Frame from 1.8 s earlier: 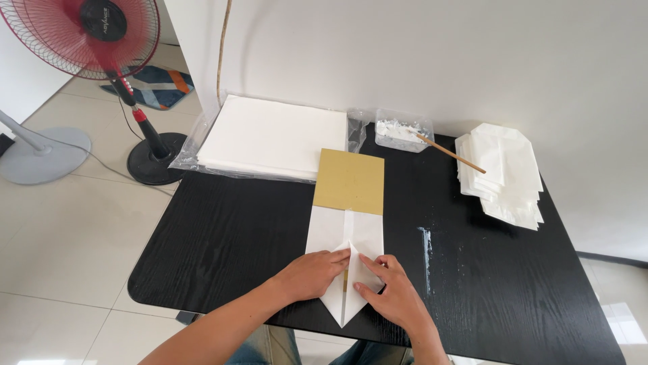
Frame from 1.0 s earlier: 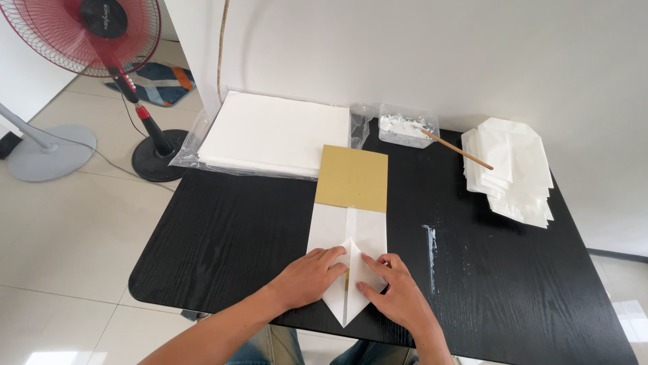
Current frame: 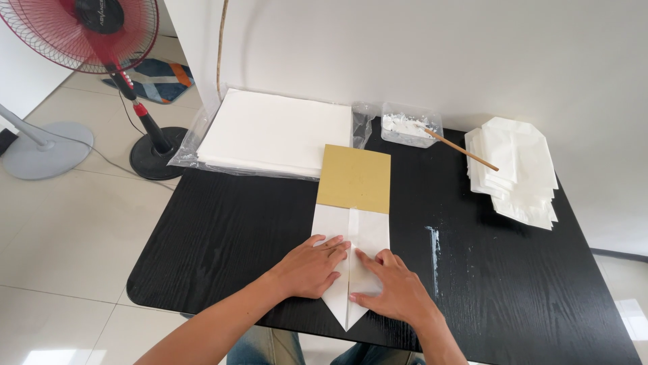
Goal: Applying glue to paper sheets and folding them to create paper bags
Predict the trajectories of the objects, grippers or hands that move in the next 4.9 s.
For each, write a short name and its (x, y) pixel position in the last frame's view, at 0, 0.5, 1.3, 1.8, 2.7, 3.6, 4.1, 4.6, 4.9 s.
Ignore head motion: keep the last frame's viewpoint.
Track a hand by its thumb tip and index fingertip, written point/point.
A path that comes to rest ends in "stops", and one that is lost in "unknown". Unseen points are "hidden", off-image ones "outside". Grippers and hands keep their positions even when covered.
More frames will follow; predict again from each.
left hand: (338, 275)/(346, 253) (339, 275)/(347, 249) (345, 273)/(346, 243) (345, 309)/(345, 242) (343, 333)/(341, 246) (342, 329)/(338, 251) (323, 300)/(329, 259) (310, 283)/(317, 272) (309, 280)/(318, 272)
right hand: (352, 295)/(358, 253) (350, 291)/(356, 248) (348, 290)/(351, 244) (347, 314)/(350, 243) (344, 336)/(356, 249) (350, 324)/(362, 255) (374, 303)/(372, 269) (379, 300)/(379, 283) (386, 288)/(377, 276)

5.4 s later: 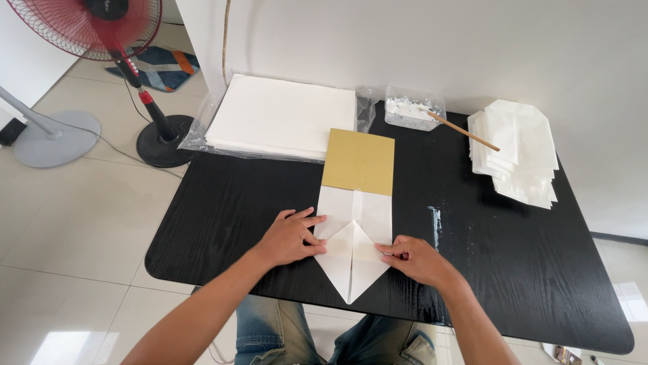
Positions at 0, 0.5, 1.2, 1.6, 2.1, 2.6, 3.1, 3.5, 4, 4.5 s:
left hand: (324, 250)/(324, 246) (336, 243)/(326, 236) (339, 238)/(336, 232) (341, 236)/(342, 232) (342, 245)/(344, 245) (341, 248)/(338, 254) (342, 254)/(337, 259) (337, 271)/(350, 256) (351, 296)/(351, 254) (344, 337)/(351, 273)
right hand: (385, 260)/(378, 248) (363, 247)/(370, 239) (364, 247)/(369, 238) (361, 240)/(366, 236) (365, 249)/(365, 244) (367, 254)/(366, 251) (365, 254)/(366, 251) (358, 254)/(365, 250) (357, 260)/(355, 254) (342, 322)/(353, 278)

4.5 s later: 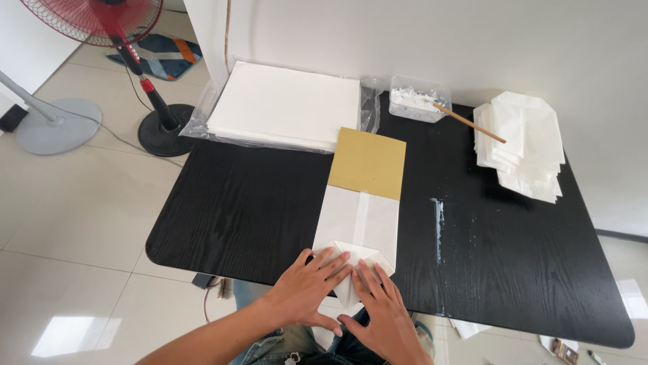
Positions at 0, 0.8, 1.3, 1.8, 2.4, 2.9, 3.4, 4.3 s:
white paper bag with yellow cardboard insert: (359, 216) (354, 230) (351, 231) (352, 231) (354, 227) (352, 225) (354, 224) (357, 209)
left hand: (343, 329)/(351, 265) (326, 305)/(334, 302) (333, 311)/(339, 309) (337, 314)/(344, 313) (340, 285)/(343, 266) (350, 274)/(335, 262) (344, 294)/(335, 263) (342, 258)/(337, 239)
right hand: (341, 314)/(352, 270) (370, 313)/(365, 307) (368, 315)/(362, 307) (370, 314)/(366, 304) (365, 295)/(370, 277) (355, 274)/(371, 278) (358, 290)/(370, 283) (371, 267)/(366, 249)

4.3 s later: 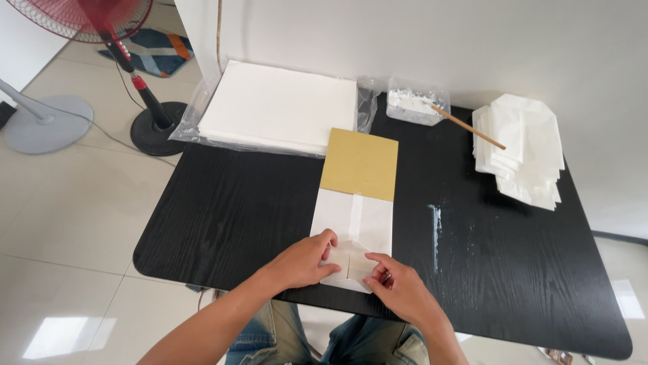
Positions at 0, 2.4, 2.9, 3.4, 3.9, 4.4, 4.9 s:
white paper bag with yellow cardboard insert: (353, 217) hidden hidden (362, 205) stops
wooden glue brush: (468, 127) (462, 84) (486, 78) (517, 104) (485, 204) (443, 226) (433, 226)
right hand: (367, 278)/(362, 259) (432, 88)/(430, 90) (459, 81)/(451, 86) (502, 95)/(488, 111) (453, 204)/(446, 211) (407, 225)/(408, 230) (401, 224)/(400, 226)

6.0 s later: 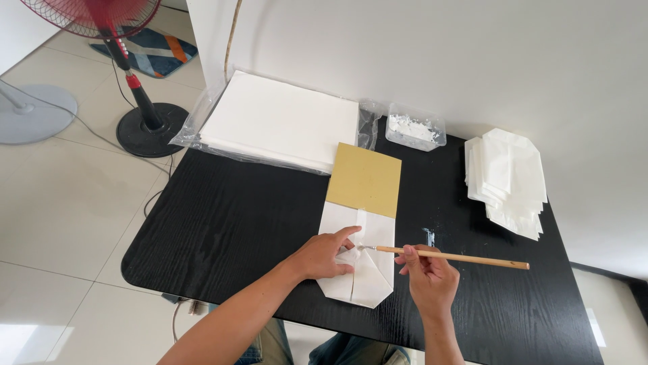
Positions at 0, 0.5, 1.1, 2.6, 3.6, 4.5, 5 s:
wooden glue brush: (443, 255) (443, 262) (454, 260) (437, 260) (459, 269) (470, 289) (461, 287)
right hand: (407, 248)/(406, 251) (407, 257)/(407, 259) (415, 248)/(413, 252) (403, 257)/(402, 260) (425, 255)/(418, 262) (436, 270)/(429, 275) (428, 269)/(423, 274)

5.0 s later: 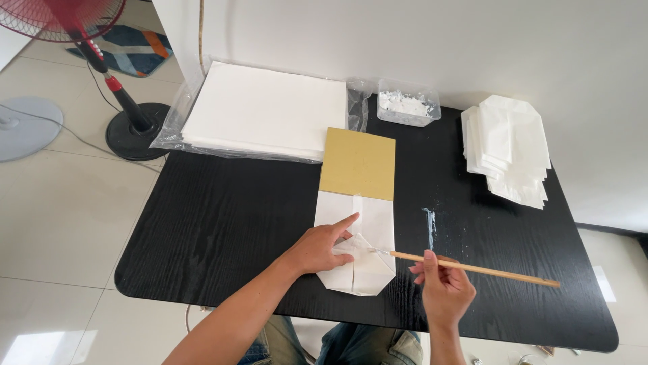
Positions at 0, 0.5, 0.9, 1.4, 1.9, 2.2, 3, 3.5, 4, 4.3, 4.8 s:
wooden glue brush: (464, 267) (439, 264) (431, 264) (428, 266) (456, 273) (462, 274) (412, 305) (402, 299) (476, 291) (438, 300) (406, 303)
right hand: (428, 251)/(423, 257) (407, 251)/(400, 256) (400, 250)/(394, 257) (398, 253)/(393, 257) (426, 255)/(420, 261) (431, 256)/(424, 262) (385, 284)/(385, 278) (370, 279)/(369, 272) (439, 269)/(433, 269) (412, 283)/(412, 276) (384, 281)/(385, 275)

